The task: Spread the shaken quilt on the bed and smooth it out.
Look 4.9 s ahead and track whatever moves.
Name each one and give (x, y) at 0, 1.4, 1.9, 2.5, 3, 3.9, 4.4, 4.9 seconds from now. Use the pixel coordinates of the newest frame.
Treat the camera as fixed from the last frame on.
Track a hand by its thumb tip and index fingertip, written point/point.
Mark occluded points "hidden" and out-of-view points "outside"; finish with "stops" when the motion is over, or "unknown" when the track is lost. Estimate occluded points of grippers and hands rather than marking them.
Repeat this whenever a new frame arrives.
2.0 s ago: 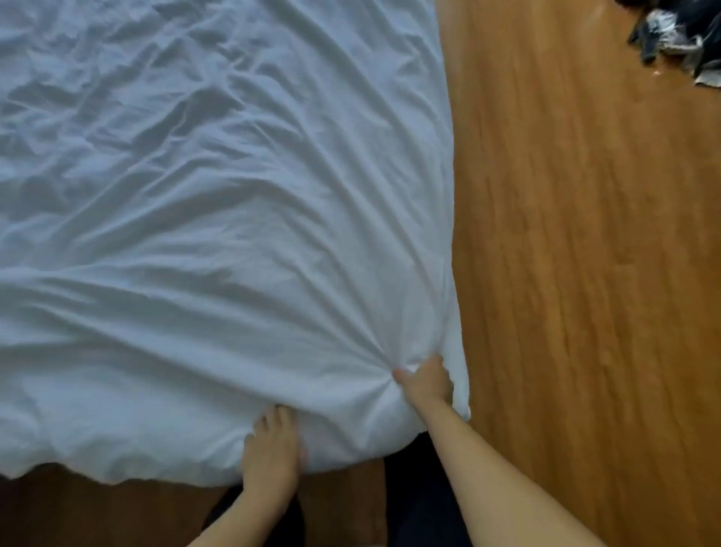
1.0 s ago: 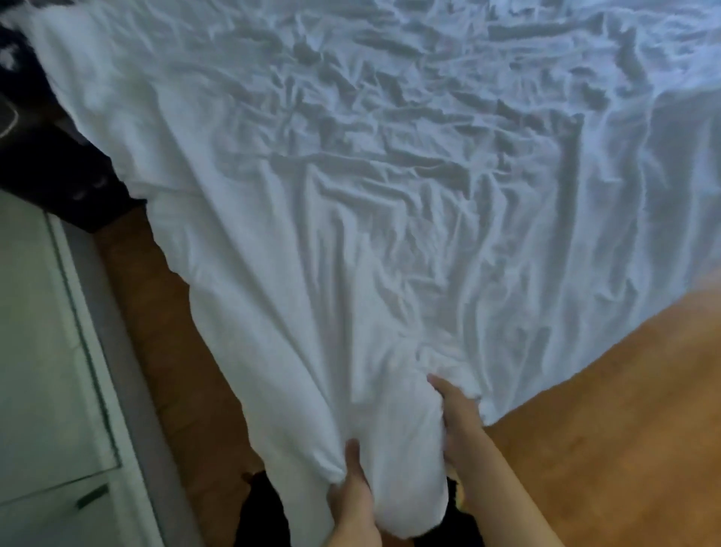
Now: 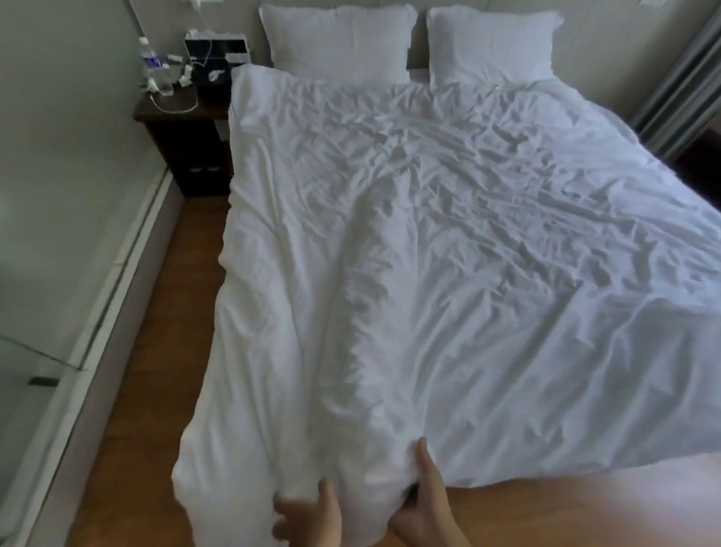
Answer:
white quilt: hidden (502, 237) (537, 235) (589, 247) (683, 247) outside outside outside

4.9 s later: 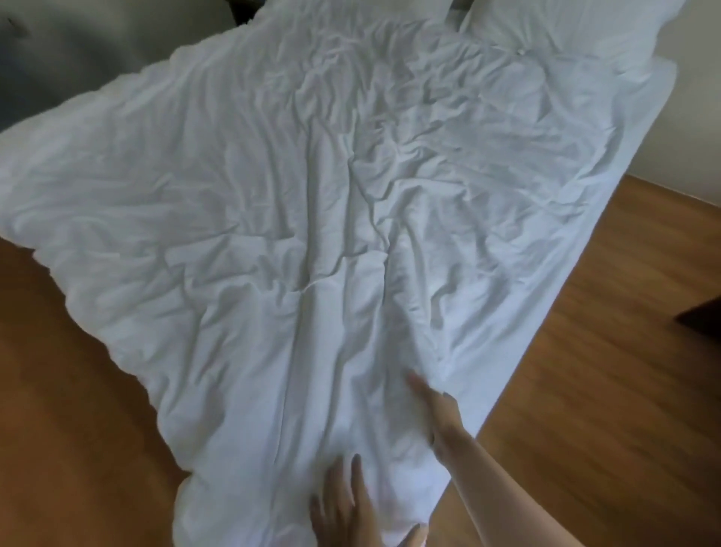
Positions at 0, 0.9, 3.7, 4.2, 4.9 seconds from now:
white quilt: (321, 220) (345, 241) (473, 130) (491, 131) (512, 99)
left hand: (434, 534)/(377, 458) outside unknown
right hand: (406, 369)/(406, 385) (494, 340)/(486, 351) (599, 82)/(608, 83) (649, 76)/(676, 66) (644, 81)/(657, 81)

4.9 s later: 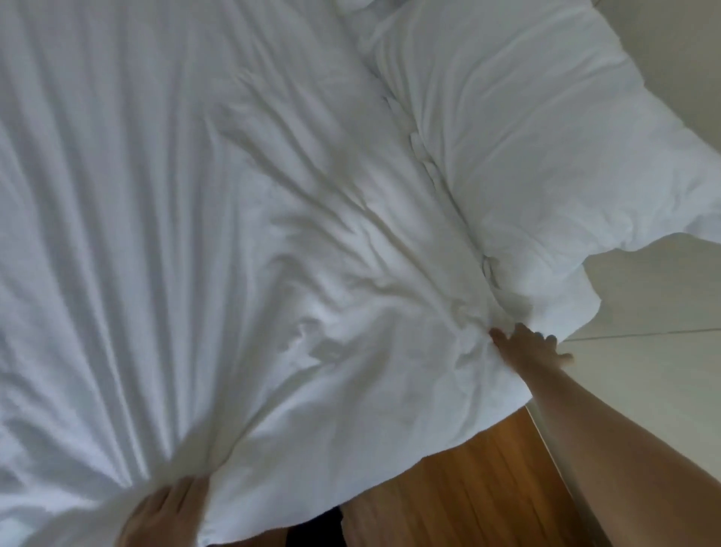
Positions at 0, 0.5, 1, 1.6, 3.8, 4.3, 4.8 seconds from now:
white quilt: (214, 248) (106, 279) (25, 295) outside outside outside outside
left hand: (205, 511)/(206, 471) outside/(29, 523) outside outside unknown
right hand: (495, 328)/(522, 335) (293, 483)/(269, 442) (323, 509)/(331, 497) outside outside unknown

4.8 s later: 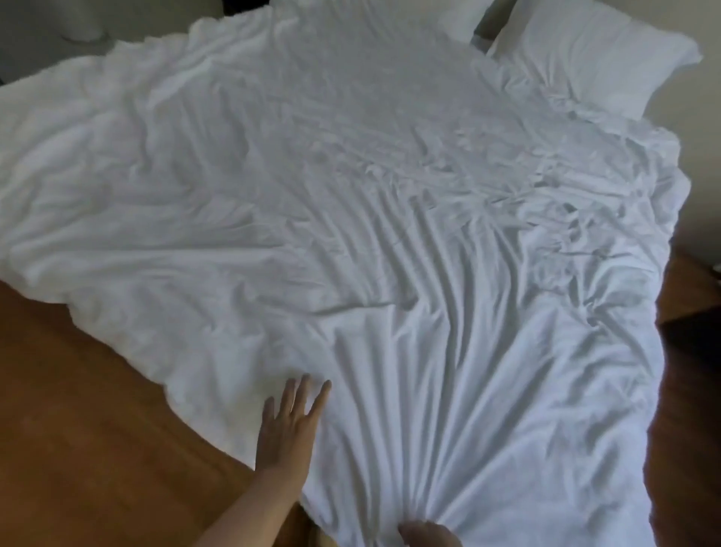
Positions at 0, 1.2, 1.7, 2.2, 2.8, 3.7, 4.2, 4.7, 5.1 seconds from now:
white quilt: (372, 231) (255, 168) (235, 165) (226, 136) (202, 112) (65, 75) (311, 186) (408, 230) (408, 230)
left hand: (298, 489)/(319, 407) (78, 273)/(76, 285) (21, 233)/(24, 235) (25, 232)/outside outside outside unknown
right hand: (408, 487)/(407, 495) (157, 311)/(184, 299) (100, 267)/(122, 258) (86, 275)/(151, 234) (69, 235)/(136, 237) outside unknown

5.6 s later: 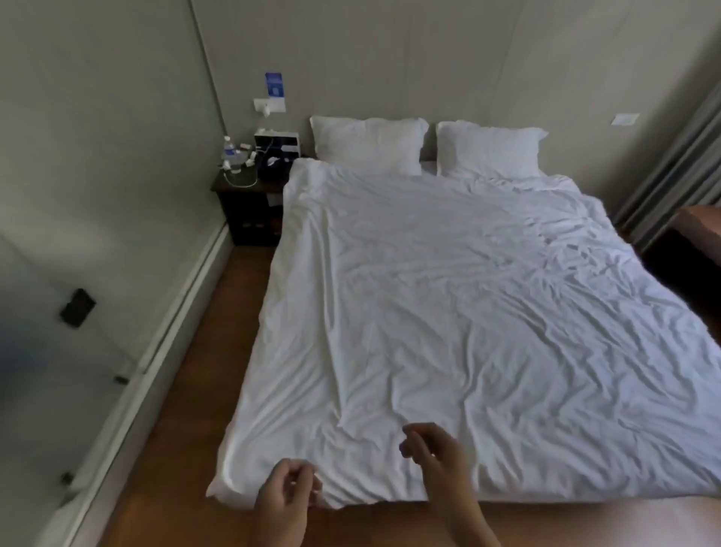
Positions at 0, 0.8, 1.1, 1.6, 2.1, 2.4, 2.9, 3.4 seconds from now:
white quilt: (462, 316) (462, 316) (462, 316) (462, 316) (462, 316) (462, 316) (329, 173) (335, 160)

